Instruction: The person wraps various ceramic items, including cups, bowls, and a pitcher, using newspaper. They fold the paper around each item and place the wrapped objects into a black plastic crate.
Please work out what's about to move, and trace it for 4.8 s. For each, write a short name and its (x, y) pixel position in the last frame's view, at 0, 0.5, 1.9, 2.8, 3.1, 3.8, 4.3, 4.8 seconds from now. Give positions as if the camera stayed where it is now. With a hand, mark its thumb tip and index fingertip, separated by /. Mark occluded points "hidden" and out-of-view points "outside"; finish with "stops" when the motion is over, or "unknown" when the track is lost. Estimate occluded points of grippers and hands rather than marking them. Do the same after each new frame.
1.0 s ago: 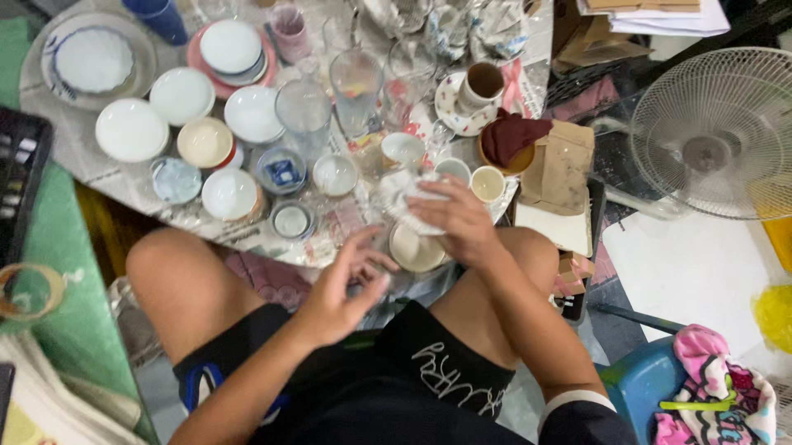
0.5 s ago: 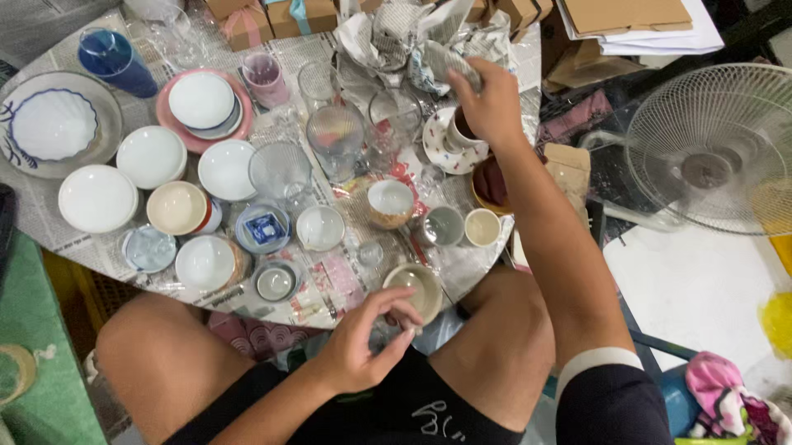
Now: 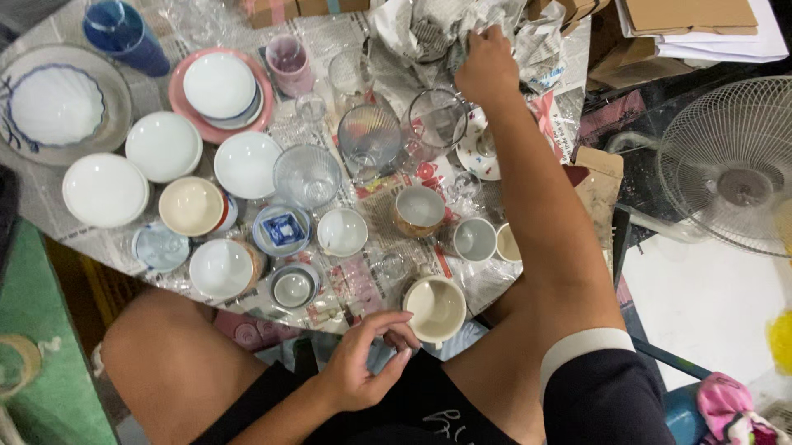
crumpled newspaper wad: (476, 44) (489, 7) stops
small newspaper sheet with black text: hidden hidden outside outside (165, 346) (264, 358) (300, 346) (313, 362)
newspaper scrap with blue print: hidden hidden outside outside (6, 342) stops
left hand: (405, 356)/(406, 315) (400, 348)/(406, 314) outside outside (161, 414)/(140, 419) (229, 347)/(245, 334) (278, 309)/(291, 297) (288, 312)/(314, 315)
right hand: (467, 63)/(468, 37) (489, 77)/(499, 33) outside outside/(95, 407) (178, 364)/(164, 327) (294, 352)/(291, 345) (319, 378)/(325, 369) (322, 366)/(328, 367)

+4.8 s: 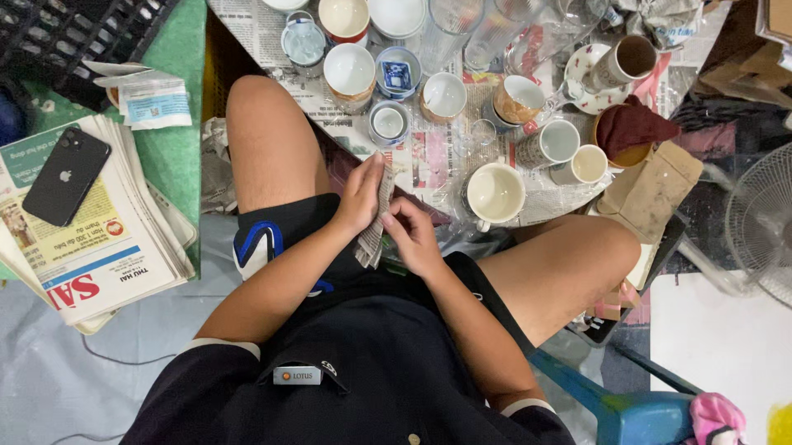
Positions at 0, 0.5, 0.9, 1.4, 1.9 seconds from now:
small newspaper sheet with black text: (377, 213) (381, 217) (391, 201) (407, 188) (398, 214)
left hand: (377, 157)/(392, 175) (385, 164)/(391, 163) (414, 227)/(388, 148) (382, 177)/(391, 173) (403, 216)/(395, 216)
right hand: (384, 218)/(387, 224) (392, 213)/(394, 215) (401, 210)/(403, 210) (451, 199)/(450, 202) (405, 217)/(407, 220)

